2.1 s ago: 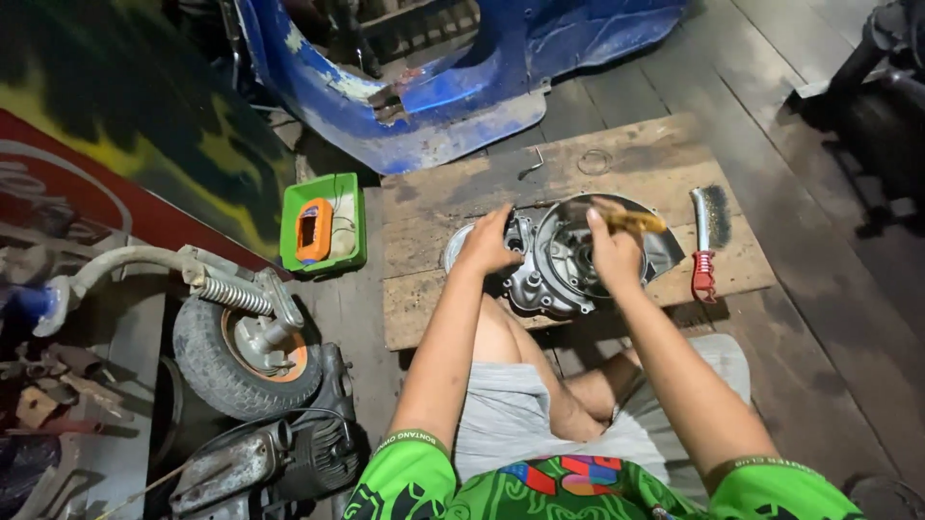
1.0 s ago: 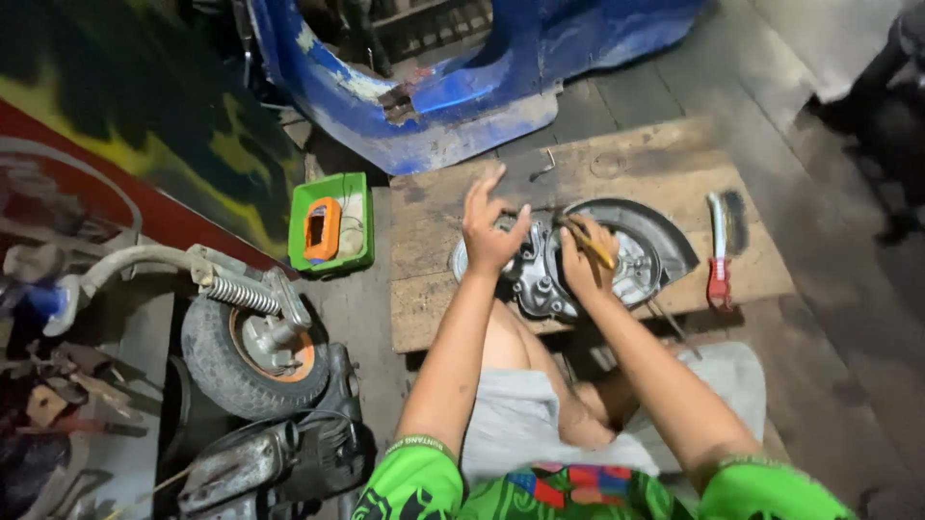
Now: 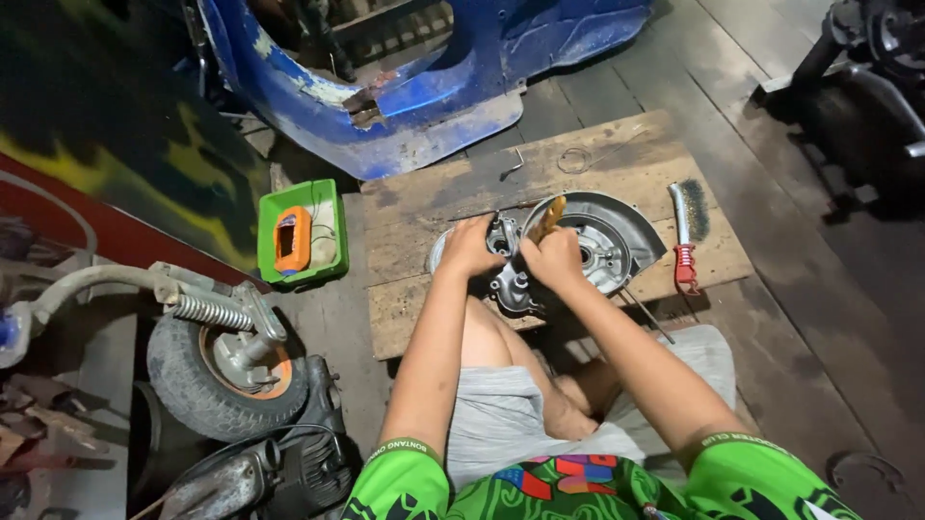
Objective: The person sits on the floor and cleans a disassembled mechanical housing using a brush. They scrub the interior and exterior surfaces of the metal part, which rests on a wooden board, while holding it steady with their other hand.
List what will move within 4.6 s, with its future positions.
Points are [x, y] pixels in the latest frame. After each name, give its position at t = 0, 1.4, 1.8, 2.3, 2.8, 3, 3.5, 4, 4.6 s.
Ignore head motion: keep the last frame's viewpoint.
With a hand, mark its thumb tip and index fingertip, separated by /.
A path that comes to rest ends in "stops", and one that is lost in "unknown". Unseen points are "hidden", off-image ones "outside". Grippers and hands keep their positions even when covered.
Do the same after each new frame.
yellow-handled paintbrush: [545, 224] [537, 244] [541, 245] [619, 158] [536, 228] [532, 228] [532, 237] [520, 208] [543, 215]
right hand: [521, 239]/[539, 258] [512, 238]/[515, 238] [514, 243]/[521, 241] [585, 143]/[585, 170] [513, 236]/[523, 248] [509, 224]/[511, 232] [510, 236]/[513, 235] [507, 227]/[521, 236] [520, 230]/[524, 233]

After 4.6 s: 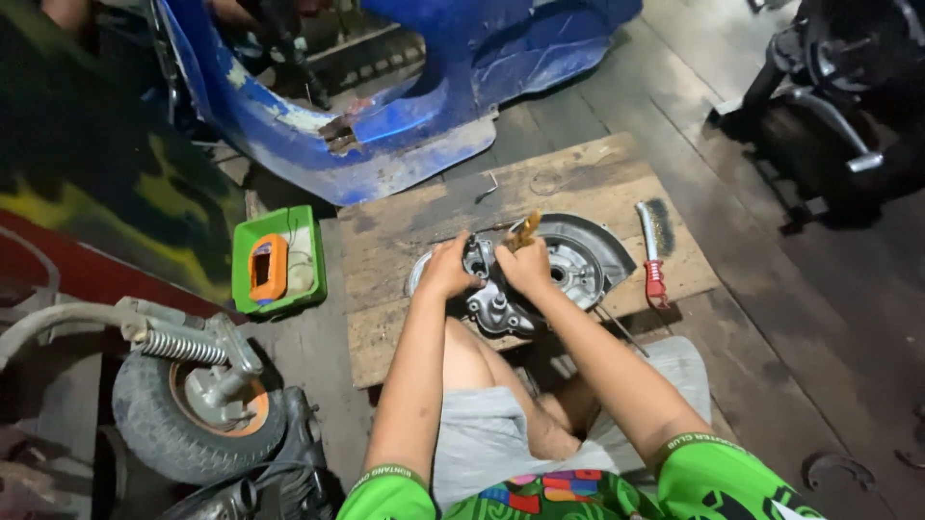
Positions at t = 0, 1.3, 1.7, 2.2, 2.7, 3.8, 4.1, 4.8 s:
yellow-handled paintbrush: [522, 233] [530, 256] [530, 259] [523, 264] stops

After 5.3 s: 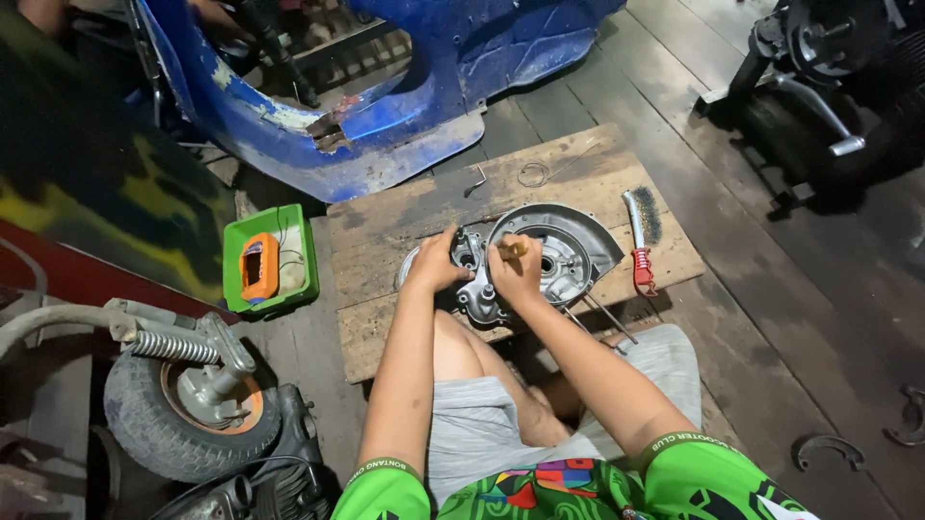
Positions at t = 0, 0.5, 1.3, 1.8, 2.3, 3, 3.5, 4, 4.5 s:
yellow-handled paintbrush: [509, 250] [517, 243] [515, 221] [515, 228] [515, 230] [519, 234] [520, 233] [521, 233] [514, 237]
right hand: [489, 244]/[497, 252] [489, 237]/[500, 243] [494, 241]/[506, 242] [496, 236]/[503, 240] [496, 237]/[503, 237] [498, 237]/[505, 232] [498, 246]/[503, 240] stops

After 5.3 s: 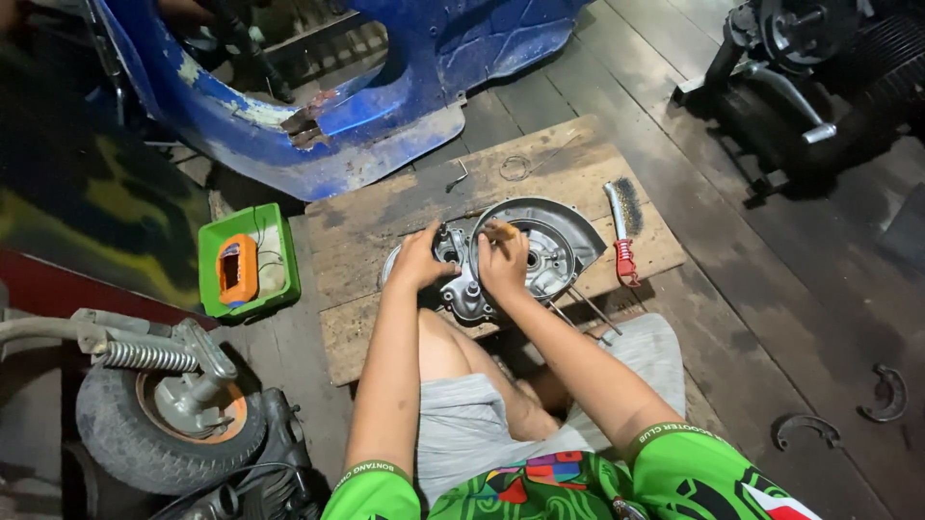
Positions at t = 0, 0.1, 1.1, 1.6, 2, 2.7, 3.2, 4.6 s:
yellow-handled paintbrush: [499, 233] [496, 232] [499, 210] [491, 230] [558, 189] [532, 179] [541, 180] [482, 226]
left hand: [456, 272]/[436, 225] [457, 272]/[437, 225] [457, 271]/[439, 226] [456, 273]/[437, 228] [456, 274]/[436, 227] [457, 272]/[437, 226] [460, 266]/[433, 219] [439, 234]/[440, 222]
right hand: [482, 235]/[486, 230] [479, 237]/[485, 233] [481, 224]/[507, 222] [470, 247]/[487, 246] [537, 205]/[560, 208] [511, 195]/[525, 211] [519, 193]/[534, 200] [465, 230]/[476, 242]

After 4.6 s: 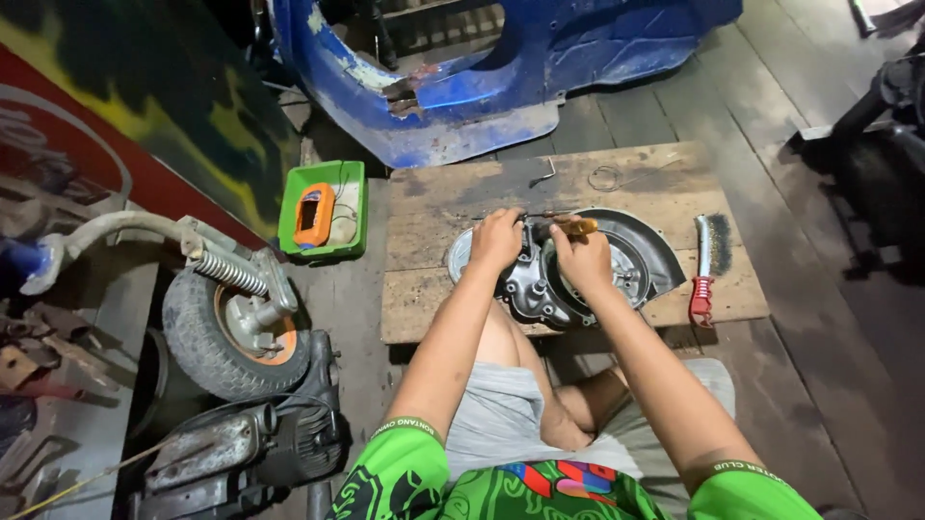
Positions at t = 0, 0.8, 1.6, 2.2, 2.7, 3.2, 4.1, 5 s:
yellow-handled paintbrush: [569, 227] [573, 244] [575, 239] [603, 253] [598, 233] [597, 223] [592, 262] [612, 236]
left hand: [519, 225]/[522, 214] [525, 217]/[521, 210] [523, 202]/[516, 216] [544, 223]/[524, 212] [548, 286]/[524, 213] [531, 240]/[522, 212] [518, 237]/[524, 214] [531, 224]/[524, 215]
right hand: [552, 227]/[558, 241] [547, 246]/[554, 247] [553, 249]/[560, 263] [575, 255]/[578, 260] [574, 240]/[572, 242] [569, 236]/[566, 228] [569, 273]/[568, 273] [590, 234]/[582, 230]

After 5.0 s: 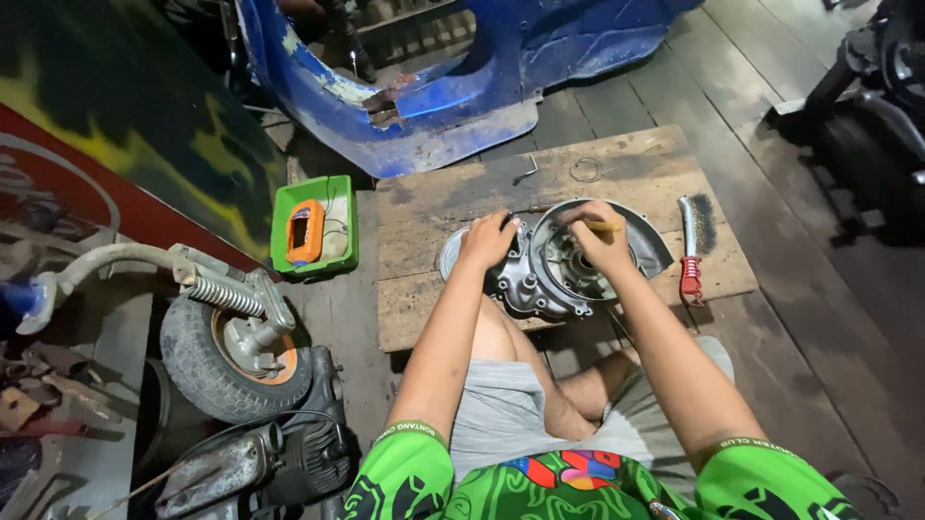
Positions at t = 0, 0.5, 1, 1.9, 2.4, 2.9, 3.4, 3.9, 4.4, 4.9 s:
yellow-handled paintbrush: [593, 225] [594, 235] [571, 246] [609, 245] [607, 241] [615, 248] [598, 258] [602, 252] [602, 246] [612, 245]
left hand: [514, 220]/[506, 213] [514, 218]/[505, 213] [514, 216]/[506, 212] [540, 262]/[527, 213] [538, 264]/[528, 227] [533, 263]/[526, 227] [532, 262]/[522, 228] [535, 260]/[526, 229] [535, 261]/[531, 244] [536, 261]/[533, 245]
right hand: [571, 225]/[562, 222] [561, 235]/[567, 217] [554, 250]/[552, 231] [591, 244]/[589, 239] [585, 237]/[583, 235] [591, 236]/[590, 236] [576, 242]/[587, 232] [571, 249]/[576, 255] [565, 252]/[578, 263] [571, 246]/[575, 254]

